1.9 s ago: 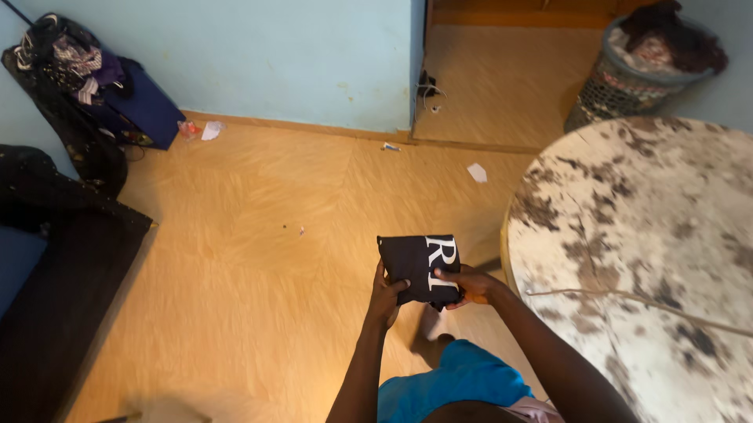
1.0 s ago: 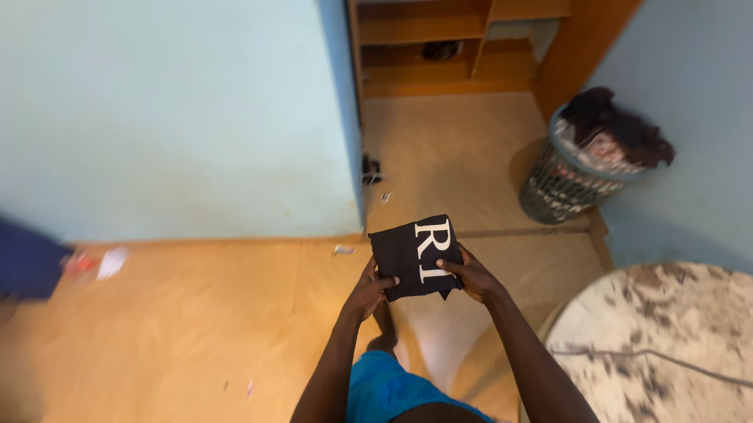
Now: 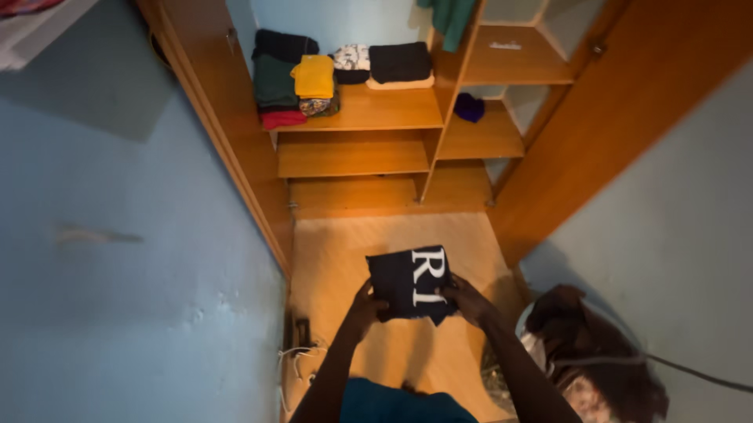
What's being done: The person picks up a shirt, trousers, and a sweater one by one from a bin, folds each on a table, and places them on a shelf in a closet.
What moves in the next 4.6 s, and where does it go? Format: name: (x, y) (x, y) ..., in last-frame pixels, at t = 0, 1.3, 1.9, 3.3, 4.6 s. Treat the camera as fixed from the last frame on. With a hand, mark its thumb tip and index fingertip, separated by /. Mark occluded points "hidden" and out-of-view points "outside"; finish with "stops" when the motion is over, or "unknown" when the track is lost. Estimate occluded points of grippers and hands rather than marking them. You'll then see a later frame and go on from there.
folded black shirt with white letters: (411, 284) (301, 33) (281, 34) (317, 16) hidden
brown trousers with patterned lining: (591, 343) (591, 343) (591, 343) (591, 343) (564, 304)
left hand: (385, 306)/(380, 277) (285, 64)/(281, 48) (265, 68)/(256, 54) (440, 132)/(454, 152) (528, 272)/(514, 282)
right hand: (435, 290)/(432, 273) (321, 47)/(319, 43) (298, 53)/(302, 30) (453, 144)/(458, 148) (565, 315)/(561, 321)

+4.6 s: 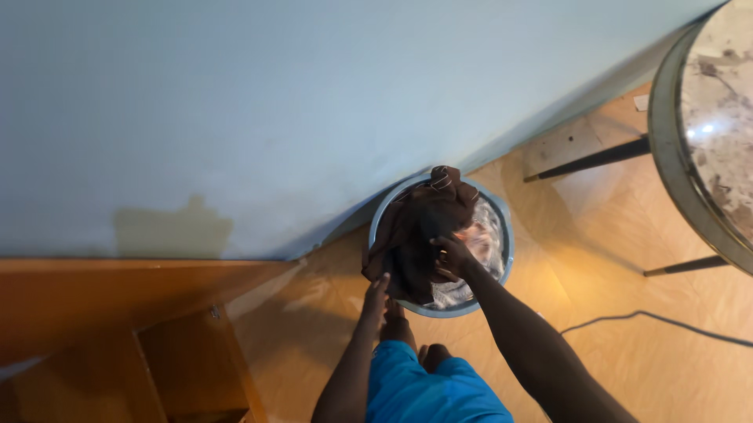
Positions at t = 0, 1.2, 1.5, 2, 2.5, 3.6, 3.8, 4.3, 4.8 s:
brown trousers with patterned lining: (416, 235) outside outside outside outside outside outside outside outside
left hand: (386, 275)/(386, 277) outside/(723, 401) outside outside outside (703, 227)/(696, 193) (713, 226)/(716, 188) (717, 152)/(688, 137) (699, 138)/(674, 134)
right hand: (436, 242)/(437, 242) outside outside outside outside outside outside outside (720, 234)/(724, 216)

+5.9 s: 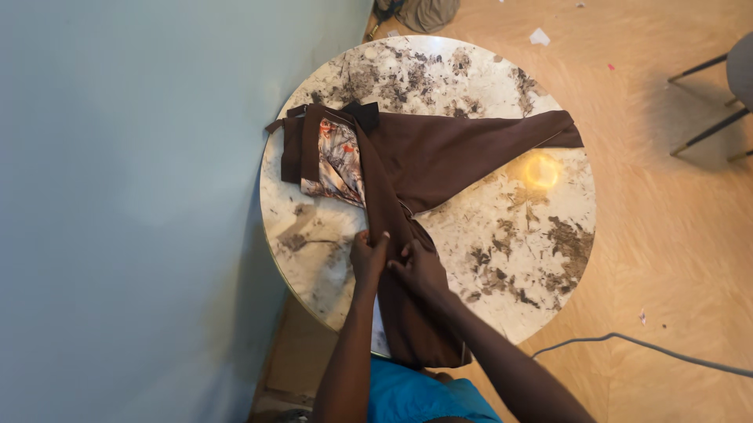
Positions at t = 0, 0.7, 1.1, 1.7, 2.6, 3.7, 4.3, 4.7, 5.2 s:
brown trousers with patterned lining: (394, 188) (441, 156) (434, 152) (419, 164) (447, 168) (428, 155) (444, 178) (438, 172) (421, 168)
left hand: (381, 230)/(367, 230) (474, 144)/(466, 128) (342, 141)/(322, 133) (294, 164)/(272, 162) (395, 215)/(382, 196) (464, 194)/(455, 200) (467, 223)/(458, 230) (503, 194)/(490, 196) (494, 146)/(487, 152)
right hand: (390, 265)/(404, 255) (516, 151)/(517, 141) (447, 154)/(455, 133) (395, 115)/(397, 96) (477, 260)/(476, 224) (532, 109)/(528, 69) (582, 173)/(554, 131) (542, 135)/(536, 116) (549, 71)/(540, 75)

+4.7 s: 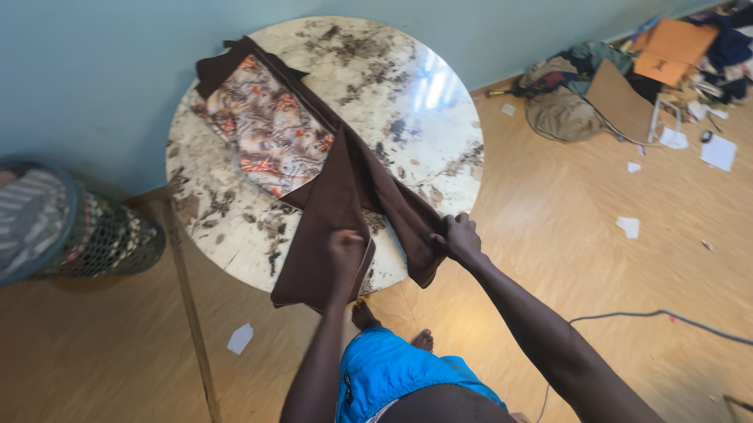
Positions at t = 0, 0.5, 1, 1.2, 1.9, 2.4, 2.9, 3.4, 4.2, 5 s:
brown trousers with patterned lining: (327, 174) (327, 163) (325, 163) (323, 178) (322, 174) (331, 164) (337, 172) (327, 175) (334, 182) (350, 187)
left hand: (355, 237)/(347, 229) (402, 210)/(403, 214) (354, 243)/(338, 234) (304, 267)/(285, 258) (481, 246)/(466, 214) (389, 226)/(381, 225) (390, 205)/(394, 201) (406, 238)/(404, 244) (443, 258)/(435, 260) (469, 277)/(460, 273)
right hand: (434, 236)/(447, 221) (466, 188)/(463, 187) (438, 229)/(451, 209) (377, 245)/(384, 237) (442, 195)/(439, 187) (430, 217)/(435, 198) (442, 178)/(425, 184) (452, 199)/(449, 202) (462, 224)/(459, 226) (483, 243)/(481, 240)

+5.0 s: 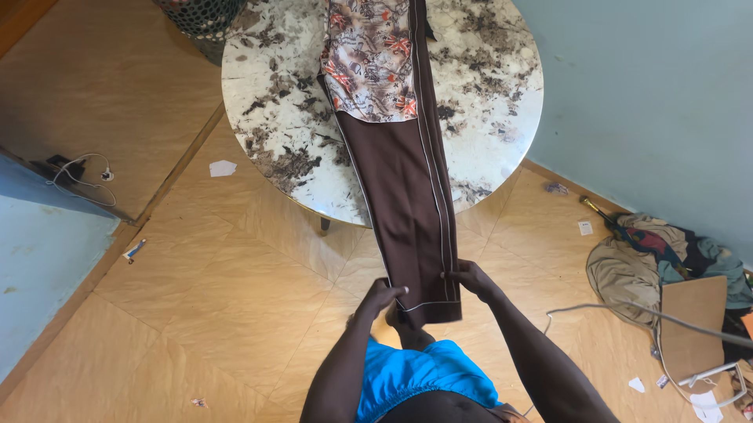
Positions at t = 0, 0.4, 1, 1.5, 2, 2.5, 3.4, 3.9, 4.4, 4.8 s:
brown trousers with patterned lining: (386, 135) (390, 142) (381, 117) (380, 110) (374, 95) (363, 66) (378, 94) (369, 73) (374, 74) (377, 76)
left hand: (407, 290)/(405, 283) (406, 291)/(390, 283) (378, 201)/(359, 196) (397, 217)/(383, 186) (390, 212)/(383, 166) (387, 168)/(375, 126) (392, 213)/(392, 206) (360, 109)/(356, 105) (400, 160)/(391, 132) (395, 187)/(382, 143)
right hand: (443, 276)/(445, 274) (454, 281)/(461, 262) (435, 190)/(447, 186) (421, 217)/(417, 193) (402, 217)/(398, 162) (396, 175)/(390, 123) (451, 203)/(446, 194) (412, 104)/(419, 86) (399, 154)/(396, 127) (417, 185)/(411, 139)

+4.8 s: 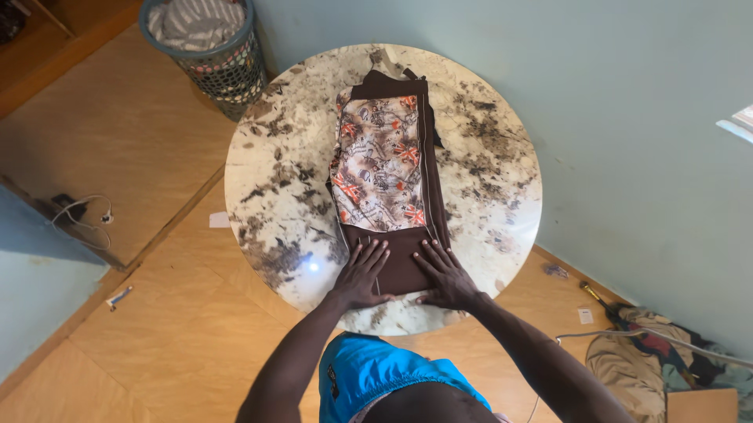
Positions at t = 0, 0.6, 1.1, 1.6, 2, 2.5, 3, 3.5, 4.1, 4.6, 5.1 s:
brown trousers with patterned lining: (387, 186) (395, 226) (389, 208) (387, 203) (391, 211) (404, 251) (407, 253) (400, 231) (402, 240) (411, 265) (415, 276)
left hand: (392, 297)/(385, 248) (381, 340)/(391, 321) (370, 239)/(358, 228) (394, 249)/(396, 228) (388, 269)/(379, 235) (397, 355)/(393, 296) (384, 321)/(381, 304) (371, 229)/(357, 207) (386, 303)/(380, 251) (384, 329)/(388, 308) (374, 283)/(374, 276)
right hand: (415, 302)/(415, 252) (458, 327)/(443, 312) (438, 231)/(445, 215) (396, 251)/(400, 221) (396, 276)/(399, 238) (447, 358)/(425, 299) (461, 303)/(455, 288) (438, 222)/(444, 213) (425, 301)/(416, 250) (454, 316)/(436, 285) (457, 265)/(446, 247)

